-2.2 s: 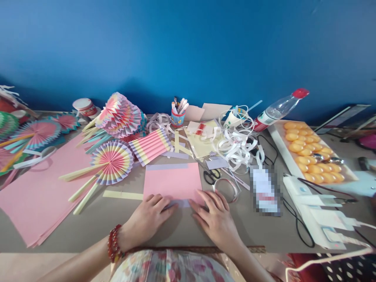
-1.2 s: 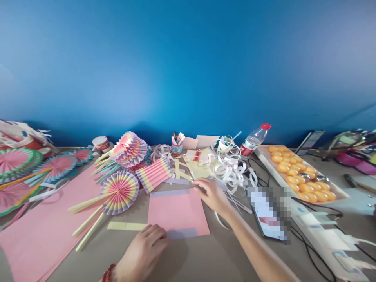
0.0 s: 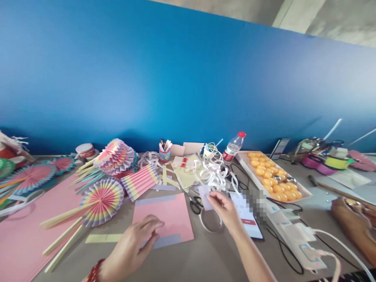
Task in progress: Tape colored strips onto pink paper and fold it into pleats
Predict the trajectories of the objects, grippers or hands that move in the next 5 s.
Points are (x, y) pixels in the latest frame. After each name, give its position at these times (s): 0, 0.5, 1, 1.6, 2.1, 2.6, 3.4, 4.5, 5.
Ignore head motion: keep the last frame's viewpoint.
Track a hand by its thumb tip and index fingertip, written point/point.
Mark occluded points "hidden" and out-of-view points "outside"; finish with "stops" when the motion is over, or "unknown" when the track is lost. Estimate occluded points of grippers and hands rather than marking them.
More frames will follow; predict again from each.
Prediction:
small lavender paper piece: (206, 197) (177, 253) (176, 258) (177, 252) (178, 257) (180, 257) (177, 257) (174, 211) (169, 197)
left hand: (156, 233)/(164, 225) (168, 254)/(171, 260) (166, 262)/(165, 269) (168, 251)/(166, 258) (169, 257)/(169, 262) (168, 256)/(167, 261) (166, 253)/(167, 256) (176, 210)/(169, 221) (173, 197)/(168, 207)
right hand: (209, 197)/(208, 199) (189, 259)/(183, 262) (191, 263)/(183, 262) (189, 251)/(186, 253) (193, 255)/(190, 260) (192, 255)/(190, 257) (190, 257)/(190, 260) (194, 198)/(197, 201) (197, 203)/(199, 203)

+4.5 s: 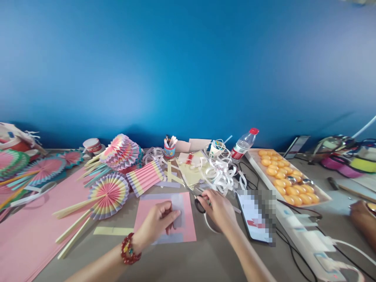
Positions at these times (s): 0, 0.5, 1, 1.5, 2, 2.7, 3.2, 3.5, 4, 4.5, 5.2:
small lavender paper piece: (177, 211) (173, 197) (171, 182) (179, 180) (180, 182) (180, 183) (180, 183) (180, 183) (180, 183) (183, 188) (183, 189)
black-handled scissors: (197, 199) (197, 201) (209, 198) (194, 221) (191, 215) stops
left hand: (180, 211)/(173, 220) (177, 198)/(172, 206) (173, 187)/(169, 197) (179, 185)/(178, 194) (180, 187)/(179, 197) (179, 187)/(180, 197) (180, 187)/(181, 196) (180, 187)/(180, 197) (180, 187)/(181, 196) (183, 193)/(178, 204) (182, 194)/(176, 204)
right hand: (199, 198)/(202, 201) (202, 203)/(204, 203) (217, 204)/(217, 199) (195, 227)/(191, 225) (193, 227)/(187, 227) (191, 226)/(188, 226) (189, 224)/(189, 228) (187, 223)/(190, 229) (187, 223)/(192, 230) (187, 223)/(189, 226) (186, 220)/(190, 227)

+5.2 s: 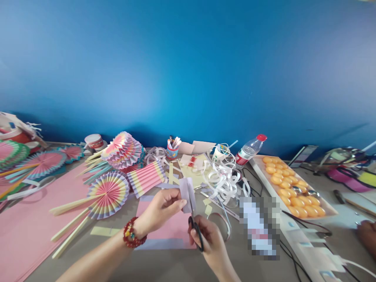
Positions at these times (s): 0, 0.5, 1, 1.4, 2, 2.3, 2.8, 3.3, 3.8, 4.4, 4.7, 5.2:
small lavender paper piece: (187, 194) (188, 197) (188, 198) (188, 198) (189, 199) (189, 199) (202, 182) (204, 182) (181, 199) (179, 240) (183, 235) (188, 236)
black-handled scissors: (193, 220) (194, 221) (194, 221) (194, 220) (195, 220) (195, 220) (204, 198) (215, 196) (214, 195) (215, 201) stops
left hand: (186, 200)/(179, 210) (186, 204)/(179, 212) (187, 204)/(179, 212) (187, 203)/(180, 212) (187, 204)/(179, 212) (187, 204)/(179, 213) (203, 187)/(195, 192) (207, 185)/(199, 188) (183, 204)/(180, 205) (188, 242)/(191, 241) (178, 225)/(186, 223) (182, 235)/(180, 243)
right hand: (190, 228)/(192, 235) (192, 227)/(190, 232) (192, 228)/(191, 233) (192, 228)/(190, 233) (191, 226)/(191, 231) (191, 226)/(191, 231) (202, 201)/(201, 211) (211, 197)/(214, 205) (217, 202)/(219, 201) (186, 244)/(184, 231) (193, 237)/(195, 238) (195, 236)/(197, 242)

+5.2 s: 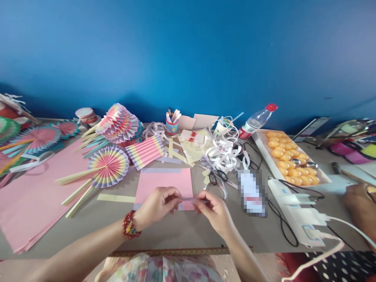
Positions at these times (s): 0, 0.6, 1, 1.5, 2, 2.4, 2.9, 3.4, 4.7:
left hand: (182, 199)/(180, 206) (175, 212)/(180, 212) (174, 214)/(178, 214) (174, 213)/(181, 211) (176, 213)/(183, 209) (176, 212)/(182, 209) (175, 212)/(182, 207) (174, 213)/(183, 207) (177, 209)/(180, 210)
right hand: (194, 200)/(195, 205) (197, 202)/(198, 205) (194, 204)/(194, 207) (193, 203)/(193, 206) (193, 203)/(193, 206) (194, 203)/(194, 204) (195, 204)/(194, 204) (198, 207)/(199, 211) (195, 204)/(193, 206)

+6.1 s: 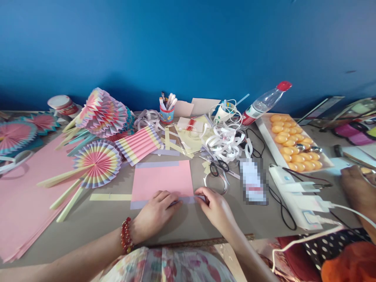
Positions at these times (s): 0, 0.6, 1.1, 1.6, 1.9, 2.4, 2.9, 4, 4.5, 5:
small lavender paper piece: (190, 200) (189, 199) (188, 198) (188, 198) (188, 201) (197, 200) (198, 199) (193, 198) stops
left hand: (177, 206)/(181, 205) (176, 210)/(180, 206) (178, 212)/(179, 209) (176, 212)/(182, 205) (175, 214)/(181, 206) (186, 217)/(192, 208) (185, 213)/(192, 206) (184, 209)/(194, 202) (185, 208)/(192, 202) (185, 209)/(191, 203)

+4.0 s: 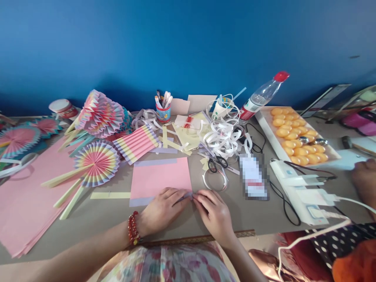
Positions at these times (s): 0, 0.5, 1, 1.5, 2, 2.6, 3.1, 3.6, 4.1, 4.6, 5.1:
right hand: (198, 200)/(192, 198) (201, 201)/(193, 196) (203, 204)/(192, 196) (202, 205)/(192, 196) (203, 204)/(192, 195) (202, 205)/(191, 196) (202, 206)/(191, 197) (202, 205)/(191, 196) (202, 208)/(191, 198) (202, 210)/(191, 198) (197, 206)/(193, 195)

